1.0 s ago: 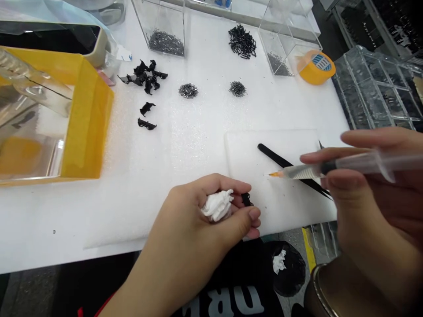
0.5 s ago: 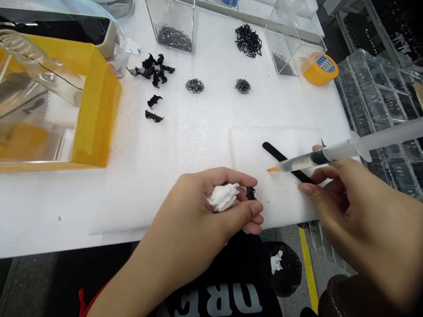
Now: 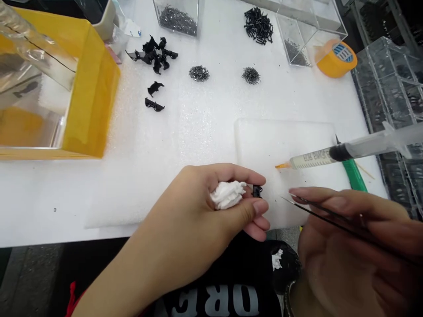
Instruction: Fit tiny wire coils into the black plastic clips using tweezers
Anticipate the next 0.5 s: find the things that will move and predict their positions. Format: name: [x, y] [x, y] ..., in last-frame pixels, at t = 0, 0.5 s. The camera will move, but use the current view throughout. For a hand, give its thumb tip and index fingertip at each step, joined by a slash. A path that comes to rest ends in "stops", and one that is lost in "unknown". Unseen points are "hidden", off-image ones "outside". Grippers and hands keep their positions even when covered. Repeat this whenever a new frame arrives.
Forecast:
black tweezers: [357, 233] [338, 223]
right hand: [360, 263]/[402, 258] [297, 238]/[304, 226]

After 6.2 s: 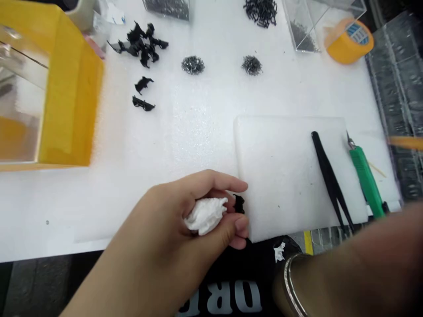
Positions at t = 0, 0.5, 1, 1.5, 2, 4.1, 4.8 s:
clear syringe with orange tip: hidden [353, 138] [353, 138] [353, 138] [353, 138] hidden [307, 198]
black tweezers: [330, 180] [327, 176] [398, 221] [350, 209] [345, 206] [347, 153] [347, 153]
crumpled white tissue: [206, 215] [215, 233] [230, 238] [232, 238] [231, 239] [236, 219] [230, 219]
black plastic clip: [239, 204] [254, 218] [270, 223] [268, 222] [270, 222] [263, 200] [263, 200]
left hand: [247, 211]/[256, 192] [263, 225]/[262, 216] [289, 227]/[274, 225] [280, 225]/[283, 229] [276, 231]/[280, 236] [257, 209]/[270, 191] [253, 210]/[274, 196]

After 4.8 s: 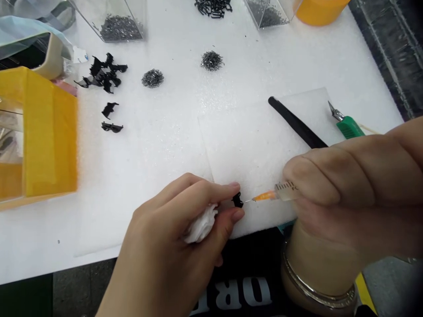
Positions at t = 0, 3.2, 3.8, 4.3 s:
clear syringe with orange tip: [288, 190] [160, 117] stops
black tweezers: [307, 134] outside outside outside
crumpled white tissue: [202, 225] hidden hidden [84, 185]
black plastic clip: [237, 200] hidden hidden [113, 166]
right hand: outside [141, 51]/[147, 48] [141, 53]/[149, 51] [115, 50]/[126, 49]

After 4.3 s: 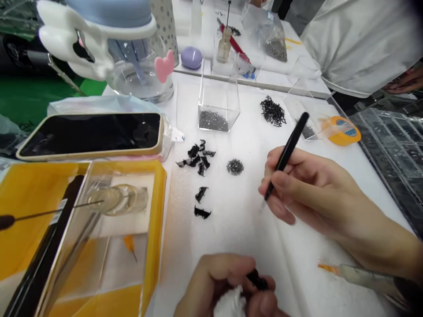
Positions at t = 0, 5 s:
black tweezers: [284, 158] [271, 121]
right hand: [271, 177]/[268, 170] [315, 124]/[275, 123]

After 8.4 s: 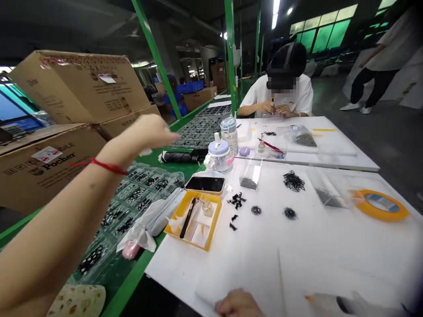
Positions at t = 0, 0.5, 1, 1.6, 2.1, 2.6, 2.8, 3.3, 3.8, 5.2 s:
clear syringe with orange tip: [349, 306] [349, 306] [349, 306] hidden outside outside outside outside outside outside
black tweezers: hidden outside [385, 308] [392, 295] stops
black plastic clip: [233, 227] hidden hidden outside outside outside [314, 310] [318, 315] outside outside

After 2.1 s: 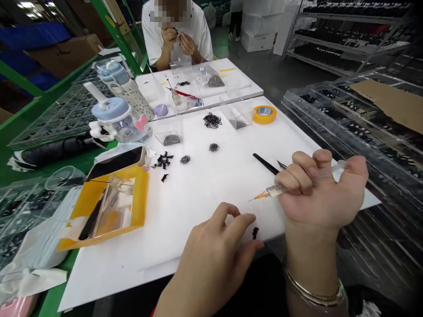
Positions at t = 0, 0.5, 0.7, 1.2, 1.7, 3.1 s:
clear syringe with orange tip: [297, 182] [310, 180] [304, 182] [299, 176] [285, 185] [277, 188]
crumpled white tissue: hidden hidden hidden [232, 225] [224, 237] [224, 244]
black plastic clip: [255, 232] [251, 227] [237, 218] [244, 217] [243, 238] [250, 237]
left hand: [251, 241]/[255, 220] [239, 223]/[246, 220] [218, 218]/[235, 215] [242, 218]/[234, 216] [239, 230]/[234, 219] [237, 233]/[235, 226]
right hand: [361, 159]/[328, 165] [389, 164]/[344, 162] [393, 167]/[342, 163] [374, 152]/[335, 156] [318, 152]/[298, 168] [306, 158]/[287, 171]

